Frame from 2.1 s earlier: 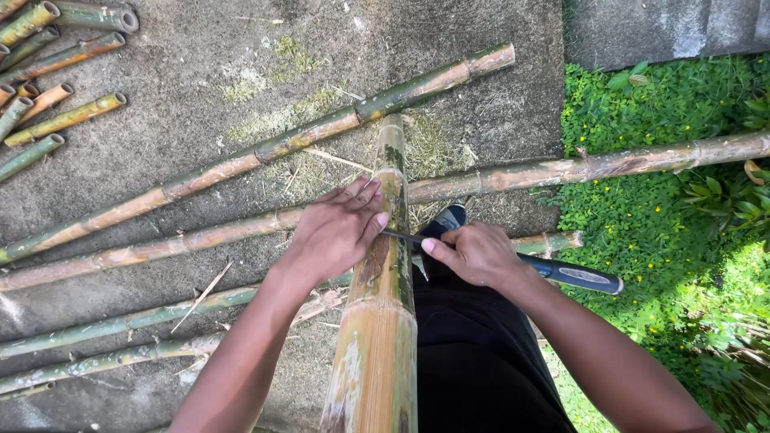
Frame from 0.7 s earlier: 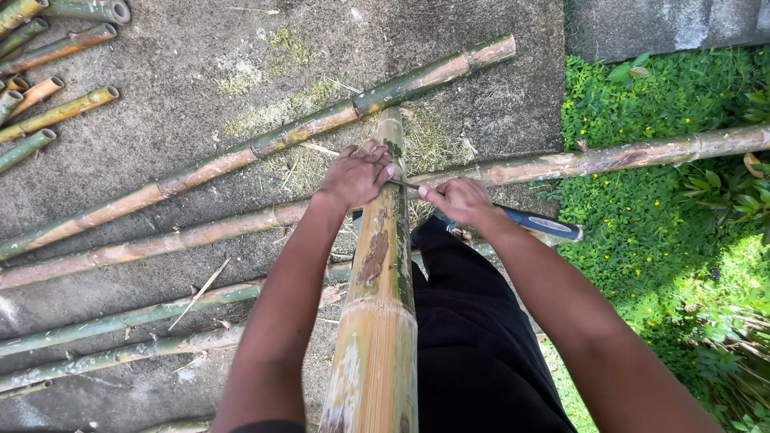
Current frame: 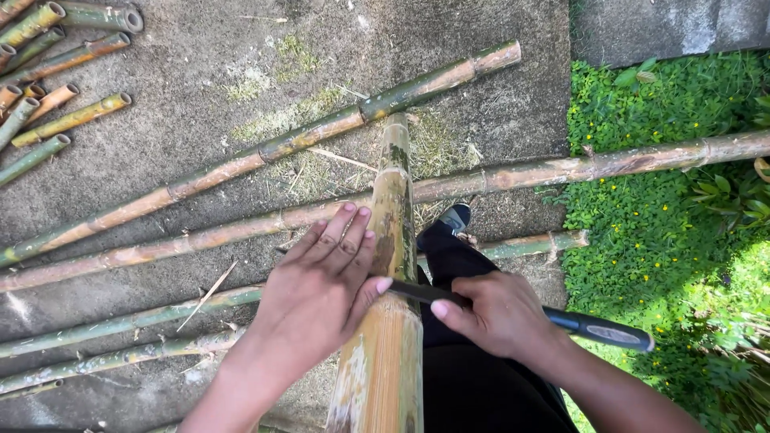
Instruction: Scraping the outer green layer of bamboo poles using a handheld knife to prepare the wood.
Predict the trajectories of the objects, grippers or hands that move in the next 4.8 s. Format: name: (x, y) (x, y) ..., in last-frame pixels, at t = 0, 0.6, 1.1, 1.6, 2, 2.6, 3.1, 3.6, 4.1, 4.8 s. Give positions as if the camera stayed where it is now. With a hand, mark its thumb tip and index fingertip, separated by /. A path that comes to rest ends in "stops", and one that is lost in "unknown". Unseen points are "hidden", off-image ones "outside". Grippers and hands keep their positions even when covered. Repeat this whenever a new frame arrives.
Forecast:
long knife with dark blue handle: (487, 308) (472, 250) (466, 220) (468, 228) (484, 308) (468, 220) (467, 196) stops
left hand: (386, 277)/(368, 233) (385, 214)/(372, 195) (390, 184)/(378, 179) (393, 185)/(376, 180) (389, 276)/(371, 236) (391, 187)/(381, 183) (394, 172)/(387, 164) (398, 171)/(391, 158) stops
right hand: (433, 307)/(469, 311) (422, 240)/(444, 254) (420, 207)/(438, 223) (426, 214)/(441, 229) (439, 312)/(473, 314) (422, 208)/(445, 227) (423, 187)/(452, 207) (423, 186)/(446, 206) (424, 183)/(450, 206) (424, 182)/(444, 200)

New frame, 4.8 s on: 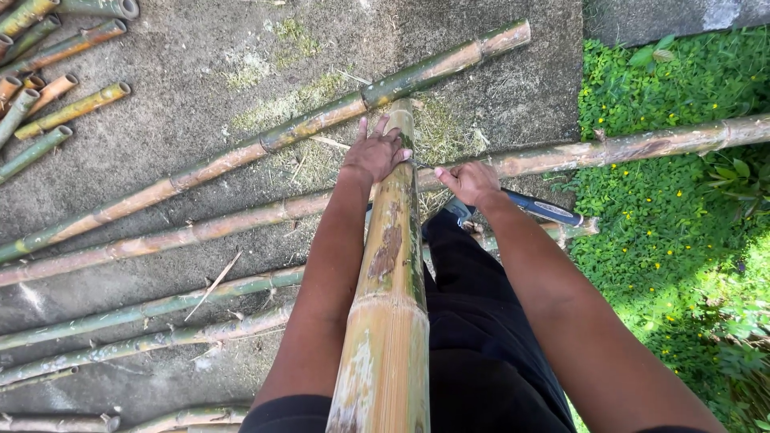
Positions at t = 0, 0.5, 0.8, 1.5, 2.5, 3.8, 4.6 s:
long knife with dark blue handle: (479, 188) (476, 231) (485, 184) (477, 239) (463, 196) (471, 173) (476, 175)
left hand: (411, 154)/(400, 143) (402, 197)/(386, 173) (393, 141)/(387, 114) (364, 414)/(359, 408) (370, 410)/(366, 401) (372, 413)/(369, 406) (384, 414)/(377, 408)
right hand: (434, 170)/(454, 188) (436, 219)/(449, 227) (436, 161)/(467, 189) (445, 225)/(468, 244) (439, 190)/(462, 203) (435, 173)/(449, 176) (445, 167)/(462, 179)

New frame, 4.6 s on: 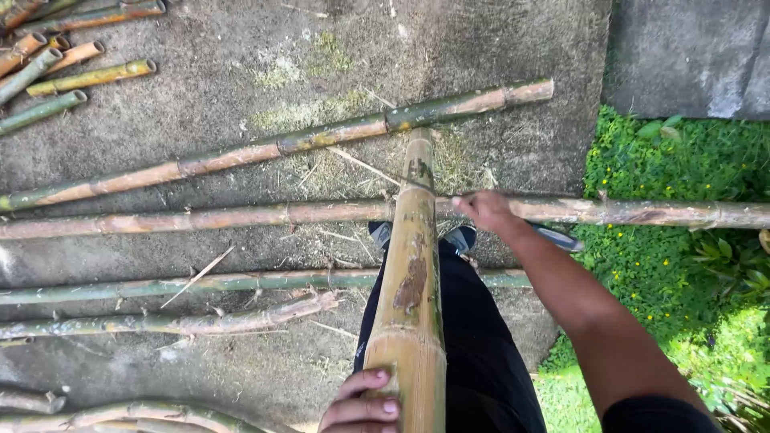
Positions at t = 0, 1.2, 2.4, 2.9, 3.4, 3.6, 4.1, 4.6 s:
long knife with dark blue handle: (484, 210) (476, 193) (642, 347) (561, 359) (557, 331) (559, 333) (502, 352) (509, 405)
thick scraped bamboo pole: (409, 290) (395, 299) (401, 324) (410, 350) (425, 392) (412, 346) (417, 349) (453, 333)
left hand: outside/(385, 429) outside outside unknown
right hand: (456, 198)/(468, 212) (430, 191)/(457, 201) (534, 256)/(560, 265) (566, 327)/(553, 362) (554, 310)/(548, 351) (556, 312)/(550, 351) (480, 341)/(486, 339) (479, 406)/(489, 392)

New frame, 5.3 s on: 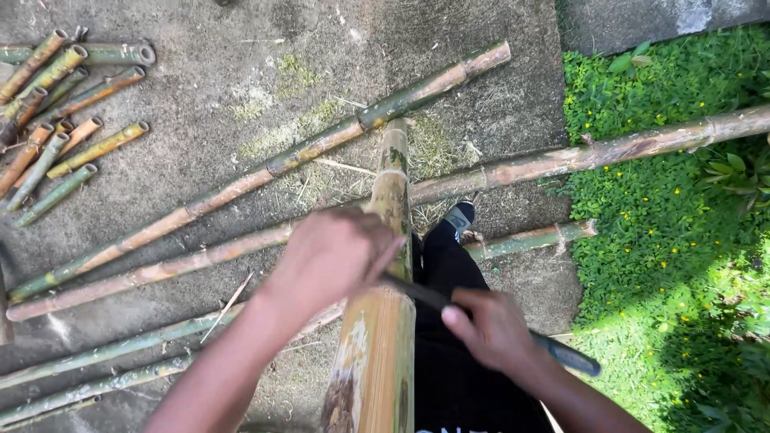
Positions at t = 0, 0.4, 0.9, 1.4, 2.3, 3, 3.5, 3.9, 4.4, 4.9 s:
long knife with dark blue handle: (463, 310) (459, 286) (459, 242) (474, 311) (478, 248) (469, 266) (464, 212) (481, 302) (480, 228) (467, 259)
thick scraped bamboo pole: (385, 269) (379, 265) (379, 263) (394, 264) (385, 260) (386, 256) (381, 252) (395, 255) (386, 262) (366, 265)
left hand: (400, 240)/(372, 255) (399, 219)/(376, 229) (402, 176)/(381, 188) (412, 243)/(387, 248) (400, 180)/(383, 191) (407, 196)/(388, 203) (410, 157)/(394, 160) (395, 231)/(362, 245) (384, 174)/(371, 188) (345, 219)/(326, 243)
right hand: (442, 312)/(462, 317) (433, 279)/(452, 290) (429, 227)/(436, 232) (448, 308)/(465, 316) (436, 231)/(457, 250) (440, 257)/(453, 269) (433, 197)/(440, 205) (442, 295)/(467, 307) (431, 214)/(455, 231) (414, 262)/(452, 271)

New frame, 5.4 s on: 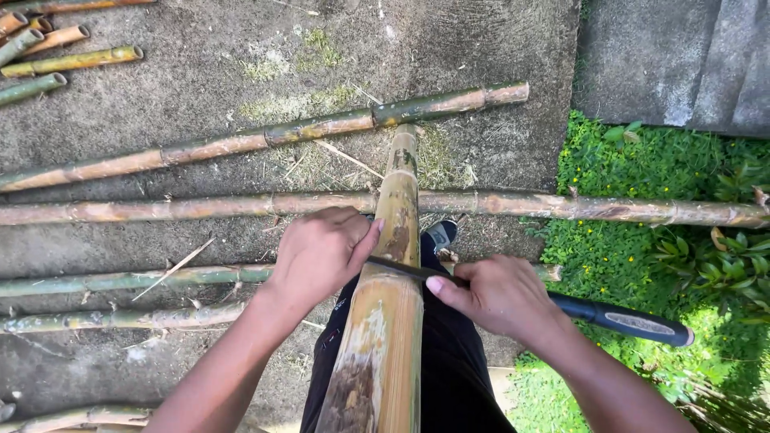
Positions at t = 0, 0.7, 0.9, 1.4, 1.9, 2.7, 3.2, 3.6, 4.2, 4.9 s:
long knife with dark blue handle: (493, 290) (497, 301) (498, 279) (497, 296) (504, 303) (481, 210) (503, 307) (504, 284) (493, 239) (480, 207)
left hand: (378, 225)/(356, 243) (388, 235)/(363, 255) (390, 212)/(367, 228) (386, 234)/(363, 253) (389, 238)/(362, 258) (407, 162)/(390, 171) (402, 235)/(373, 253) (402, 220)/(376, 237) (402, 182)/(387, 191) (405, 172)/(392, 170)
right hand: (431, 285)/(464, 293) (441, 295)/(485, 315) (437, 266)/(469, 285) (437, 289)/(474, 310) (445, 300)/(487, 312) (429, 197)/(459, 221) (450, 299)/(478, 313) (449, 278)/(484, 299) (440, 221)/(474, 252) (436, 192)/(458, 218)

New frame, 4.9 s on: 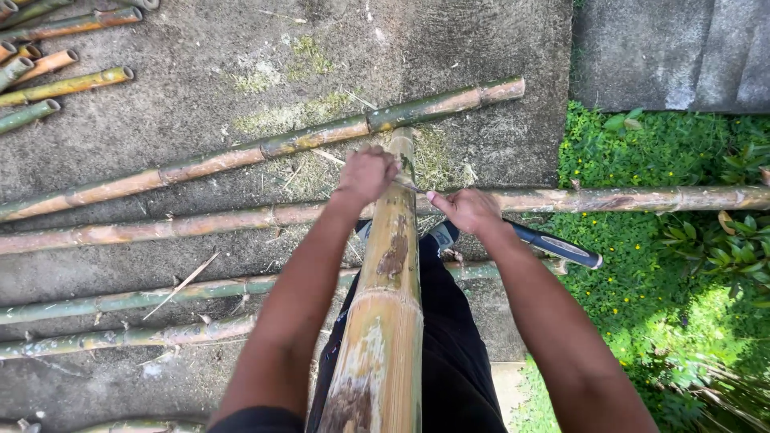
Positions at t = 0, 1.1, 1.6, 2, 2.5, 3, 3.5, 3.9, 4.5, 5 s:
long knife with dark blue handle: (475, 212) (490, 266) (480, 225) (474, 218) (476, 212) (489, 266) (482, 240) (478, 214) (479, 202) (479, 240)
left hand: (397, 179)/(384, 177) (363, 224)/(346, 239) (385, 183)/(373, 191) (388, 177)/(378, 182) (404, 172)/(395, 173) (357, 338)/(377, 289) (398, 347)/(389, 301) (398, 355)/(387, 296) stops
right hand: (429, 199)/(453, 223) (427, 266)/(466, 283) (431, 214)/(474, 239) (430, 206)/(467, 231) (429, 198)/(449, 216) (479, 244)/(476, 267) (435, 228)/(462, 252) (440, 206)/(471, 228) (432, 195)/(462, 215) (444, 227)/(456, 244)

